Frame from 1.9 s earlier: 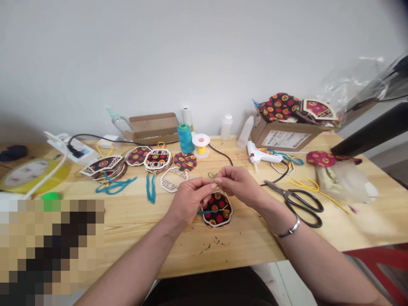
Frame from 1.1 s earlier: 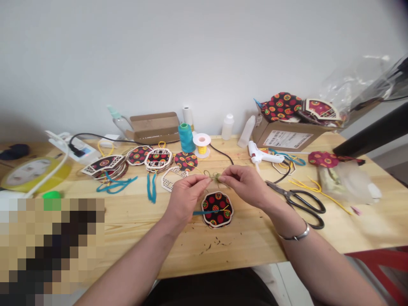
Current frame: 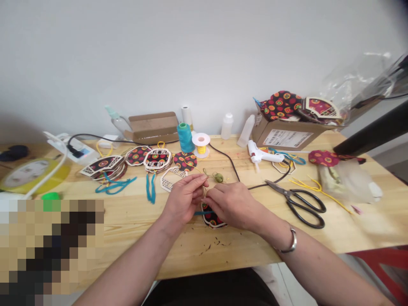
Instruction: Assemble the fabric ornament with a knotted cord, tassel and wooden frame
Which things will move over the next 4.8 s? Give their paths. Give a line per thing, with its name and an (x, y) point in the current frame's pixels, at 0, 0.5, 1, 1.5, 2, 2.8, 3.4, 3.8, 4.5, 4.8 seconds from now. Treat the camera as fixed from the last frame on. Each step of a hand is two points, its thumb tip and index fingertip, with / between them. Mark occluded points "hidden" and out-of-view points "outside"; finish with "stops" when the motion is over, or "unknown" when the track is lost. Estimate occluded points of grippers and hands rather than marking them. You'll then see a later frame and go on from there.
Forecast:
thin yellow cord: (205, 180) (212, 178) stops
left hand: (209, 177)/(207, 181) (217, 183)/(218, 184) (219, 185)/(220, 189) (218, 186)/(220, 185) (214, 181)/(214, 185) (220, 190)/(223, 193) (215, 186)/(216, 187) (218, 184)/(217, 176) (216, 185)/(218, 184) (217, 185)/(218, 183)
right hand: (208, 199)/(210, 201) (210, 178)/(214, 182) (213, 176)/(220, 183) (213, 181)/(218, 185) (219, 176)/(223, 183) (218, 175)/(222, 180) (216, 175)/(223, 179) (217, 176)/(221, 181) (215, 180)/(220, 184) (215, 180)/(220, 184)

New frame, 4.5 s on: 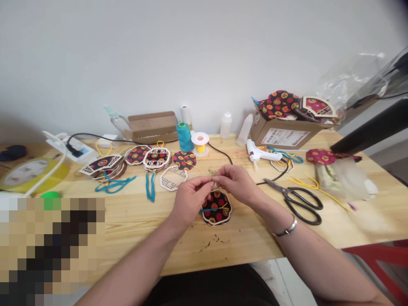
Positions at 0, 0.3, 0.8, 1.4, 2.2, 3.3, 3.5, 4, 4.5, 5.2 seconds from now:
left hand: (215, 183)/(217, 182) (216, 183)/(217, 181) (216, 184)/(218, 181) (213, 180)/(212, 180) (210, 176)/(208, 177) (210, 176)/(208, 177) (211, 178)/(211, 178) (215, 180)/(215, 181) (215, 180)/(215, 184) (217, 181)/(218, 177)
right hand: (214, 178)/(219, 183) (213, 178)/(219, 182) (212, 180)/(218, 183) (213, 179)/(213, 181) (210, 184)/(210, 188) (214, 173)/(215, 179) (208, 176)/(210, 180) (212, 175)/(216, 179) stops

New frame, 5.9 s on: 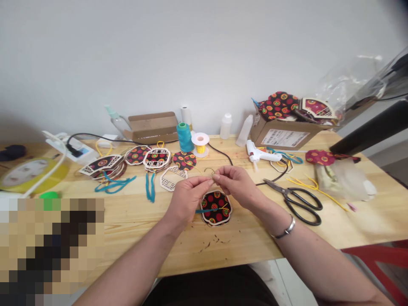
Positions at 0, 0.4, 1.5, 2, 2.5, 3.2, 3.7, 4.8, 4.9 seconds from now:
left hand: (215, 180)/(216, 181) (216, 181)/(217, 180) (213, 182)/(214, 179) (214, 180)/(213, 181) (218, 188)/(221, 190) (203, 176)/(205, 171) (217, 184)/(220, 176) (216, 183)/(218, 181) (216, 183)/(218, 181)

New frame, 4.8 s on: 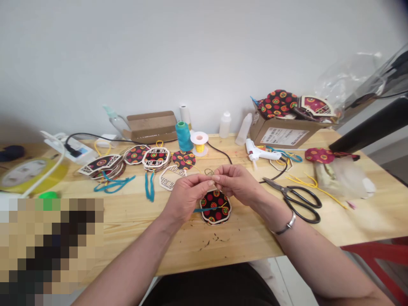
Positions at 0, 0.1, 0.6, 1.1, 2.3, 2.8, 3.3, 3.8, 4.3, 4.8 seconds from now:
left hand: (215, 182)/(217, 180) (215, 182)/(217, 180) (210, 179)/(211, 181) (208, 175)/(207, 177) (212, 180)/(214, 180) (215, 180)/(216, 181) (216, 181)/(217, 183) (214, 180)/(216, 181) (214, 180)/(216, 182) (212, 177)/(212, 184)
right hand: (212, 177)/(217, 182) (211, 177)/(216, 182) (211, 172)/(217, 183) (215, 173)/(221, 183) (208, 175)/(211, 179) (213, 170)/(217, 182) (212, 174)/(216, 178) (214, 169)/(216, 178) (211, 177)/(217, 181) (217, 172)/(221, 177)

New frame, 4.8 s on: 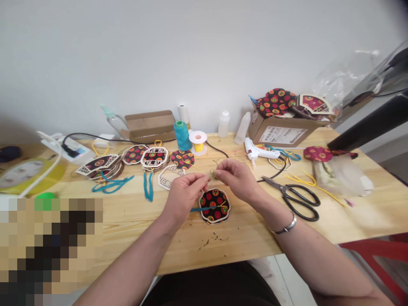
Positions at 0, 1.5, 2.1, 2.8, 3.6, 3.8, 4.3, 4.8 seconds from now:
thin yellow cord: (212, 172) (213, 170) (212, 174) (212, 174) (210, 175) (209, 174) (202, 175) (200, 177)
left hand: (211, 177)/(211, 183) (206, 179)/(207, 177) (215, 182)/(217, 176) (212, 181)/(214, 180) (212, 179)/(212, 180) (209, 176)/(207, 177) (205, 173)/(205, 175) (205, 175)/(202, 180)
right hand: (215, 171)/(219, 176) (215, 170)/(221, 173) (213, 176)/(216, 180) (212, 178)/(215, 180) (212, 175)/(214, 181) (214, 176)/(216, 180) (209, 180)/(210, 185) (206, 193)/(205, 196)

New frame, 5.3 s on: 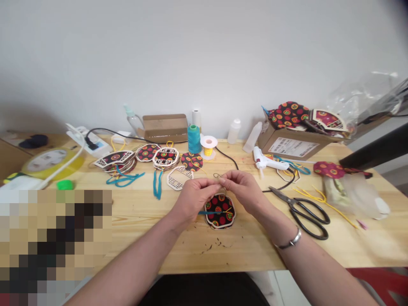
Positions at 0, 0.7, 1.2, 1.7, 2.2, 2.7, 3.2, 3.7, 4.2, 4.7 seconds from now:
left hand: (224, 185)/(223, 188) (221, 184)/(222, 185) (222, 182)/(220, 188) (222, 183)/(216, 193) (220, 183)/(220, 188) (223, 191)/(225, 195) (221, 190)/(224, 194) (223, 188)/(222, 175) (221, 185)/(223, 183) (221, 186)/(223, 185)
right hand: (217, 179)/(221, 184) (216, 180)/(220, 183) (219, 179)/(224, 184) (222, 178)/(226, 180) (225, 175)/(228, 179) (224, 176)/(227, 180) (221, 176)/(227, 179) (221, 178)/(225, 182) stops

